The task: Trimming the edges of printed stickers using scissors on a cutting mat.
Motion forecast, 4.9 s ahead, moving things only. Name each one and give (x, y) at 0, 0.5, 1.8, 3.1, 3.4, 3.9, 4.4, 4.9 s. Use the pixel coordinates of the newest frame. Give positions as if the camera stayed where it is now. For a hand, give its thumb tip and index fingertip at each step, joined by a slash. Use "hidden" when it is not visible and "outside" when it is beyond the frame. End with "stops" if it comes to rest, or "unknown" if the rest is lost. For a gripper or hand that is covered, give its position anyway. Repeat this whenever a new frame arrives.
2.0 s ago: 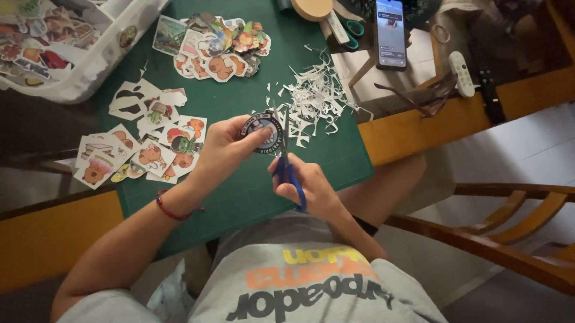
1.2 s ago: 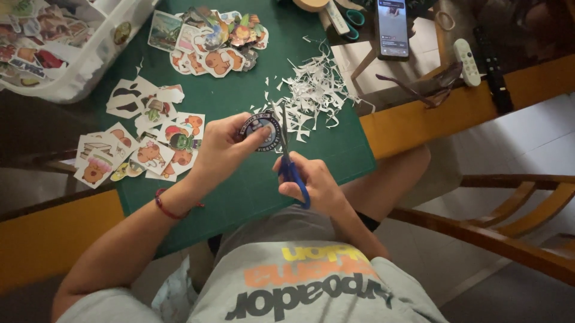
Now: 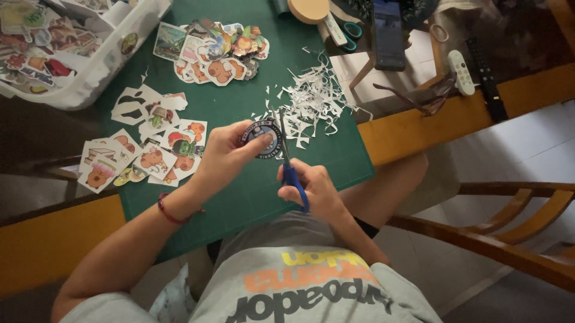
blue-handled scissors: (287, 164) (287, 167) (288, 165) (296, 175) stops
round black and blue sticker: (263, 139) (259, 134) (267, 145) (285, 159) (286, 160) (289, 160) (296, 162) (298, 162)
left hand: (269, 138)/(260, 148) (263, 132)/(257, 148) (268, 143)/(261, 156) (277, 146)/(277, 156) (277, 148)/(278, 158) (278, 150)/(280, 159) (286, 159)/(275, 172) (285, 159)/(274, 173)
right hand: (275, 192)/(280, 182) (277, 194)/(282, 184) (280, 195)/(279, 181) (292, 196)/(286, 189) (294, 198)/(284, 186) (295, 197)/(282, 190) (290, 202)/(283, 193) (290, 203)/(281, 193)

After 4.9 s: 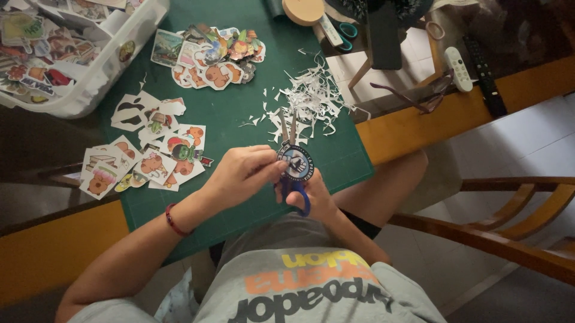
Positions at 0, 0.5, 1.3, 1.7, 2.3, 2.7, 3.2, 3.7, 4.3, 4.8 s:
blue-handled scissors: (291, 180) (293, 169) (292, 167) (288, 165) (287, 165) (290, 165) (294, 164) (292, 165) (291, 164) (286, 166)
round black and blue sticker: (296, 163) (276, 156) (266, 142) (260, 136) (258, 138) (263, 141) (272, 148) (262, 141) (263, 128) (261, 130)
left hand: (282, 161)/(272, 175) (271, 144)/(271, 155) (268, 143)/(265, 146) (257, 131)/(257, 146) (258, 136)/(260, 144) (262, 139)/(261, 150) (270, 148)/(269, 157) (263, 138)/(260, 145) (263, 137)/(260, 145) (257, 134)/(253, 150)
right hand: (287, 204)/(280, 195) (288, 203)/(280, 185) (287, 196)/(279, 181) (281, 199)/(279, 184) (281, 200)/(277, 184) (286, 198)/(275, 182) (290, 197)/(278, 181) (284, 199)/(281, 183) (283, 197)/(282, 182) (280, 201)/(275, 183)

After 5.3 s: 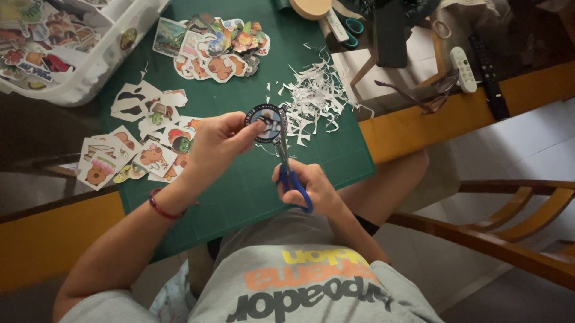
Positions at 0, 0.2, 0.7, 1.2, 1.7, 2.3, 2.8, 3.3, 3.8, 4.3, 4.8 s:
blue-handled scissors: (286, 164) (285, 164) (285, 163) (285, 164) (284, 163) (285, 164) (285, 164) (286, 164) (297, 160) stops
round black and blue sticker: (266, 124) (266, 124) (266, 124) (265, 123) (267, 125) (267, 125) (267, 126) (269, 128) (275, 136) stops
left hand: (258, 124)/(253, 140) (259, 126)/(255, 140) (258, 125)/(255, 138) (256, 124)/(253, 135) (259, 126)/(254, 137) (259, 127)/(255, 138) (258, 127)/(251, 138) (260, 130)/(256, 139) (275, 145)/(269, 154) stops
right hand: (280, 201)/(275, 182) (280, 201)/(274, 182) (282, 200)/(271, 179) (282, 203)/(269, 179) (282, 203)/(270, 178) (282, 200)/(269, 178) (285, 203)/(273, 182) (285, 204)/(274, 183) (299, 199)/(277, 173) (299, 199)/(280, 175) (294, 196)/(281, 175)

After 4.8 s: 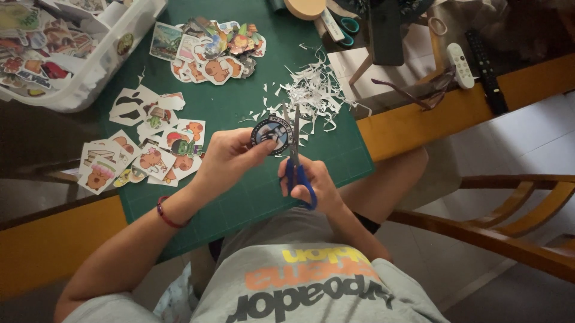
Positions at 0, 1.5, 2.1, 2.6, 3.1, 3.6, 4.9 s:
blue-handled scissors: (295, 160) (314, 133) (312, 142) (307, 142) (307, 144) (306, 143) (294, 158)
round black and blue sticker: (271, 136) (245, 109) (219, 42) stops
small potted cactus sticker: (170, 100) (170, 100) (170, 100) (168, 104) (172, 99) (218, 97) (277, 129)
left hand: (273, 146)/(266, 156) (236, 117)/(236, 130) (185, 49)/(181, 44) (171, 114)/(163, 100) (165, 97)/(158, 100) (217, 97)/(215, 93) (275, 134)/(272, 141)
right hand: (292, 197)/(278, 175) (319, 141)/(295, 127) (308, 159)/(290, 140) (301, 165)/(289, 143) (299, 166)/(286, 144) (298, 165)/(286, 143) (285, 192)/(276, 165)

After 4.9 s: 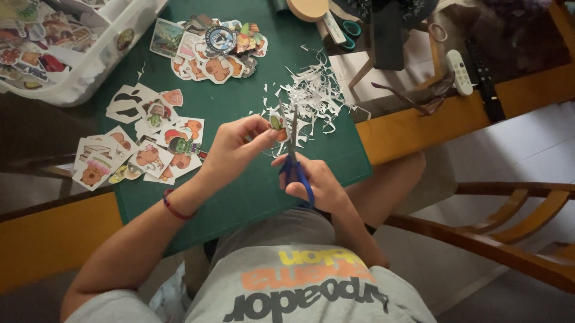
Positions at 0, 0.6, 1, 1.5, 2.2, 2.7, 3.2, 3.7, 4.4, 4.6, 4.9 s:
small potted cactus sticker: (278, 127) (276, 128) (277, 127) (278, 132) (280, 133) (281, 131) (279, 132) (279, 132) (280, 138) (282, 137) (290, 142)
left hand: (275, 133)/(272, 140) (276, 134)/(271, 140) (276, 133)/(271, 140) (277, 138)/(272, 143) (278, 138)/(273, 143) (279, 135)/(277, 140) (276, 130)/(276, 136) (272, 128)/(268, 135) (277, 132)/(273, 140) (278, 133)/(276, 140) (284, 146)/(280, 151)
right hand: (284, 191)/(275, 164) (280, 194)/(274, 172) (281, 193)/(278, 177) (281, 194)/(278, 177) (282, 191)/(277, 177) (283, 191)/(281, 180) (282, 193)/(282, 181) (280, 198)/(279, 184) (280, 199)/(275, 182) (280, 197)/(274, 181) (293, 201)/(274, 175)

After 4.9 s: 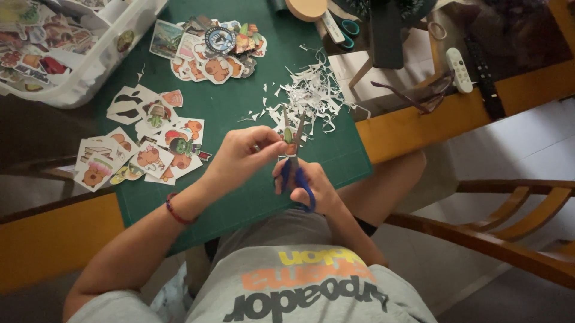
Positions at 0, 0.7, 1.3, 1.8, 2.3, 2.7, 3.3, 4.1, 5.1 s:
left hand: (283, 145)/(280, 150) (284, 142)/(281, 145) (282, 141)/(280, 143) (283, 142)/(280, 144) (287, 142)/(284, 146) (286, 142)/(285, 144) (280, 137)/(280, 139) stops

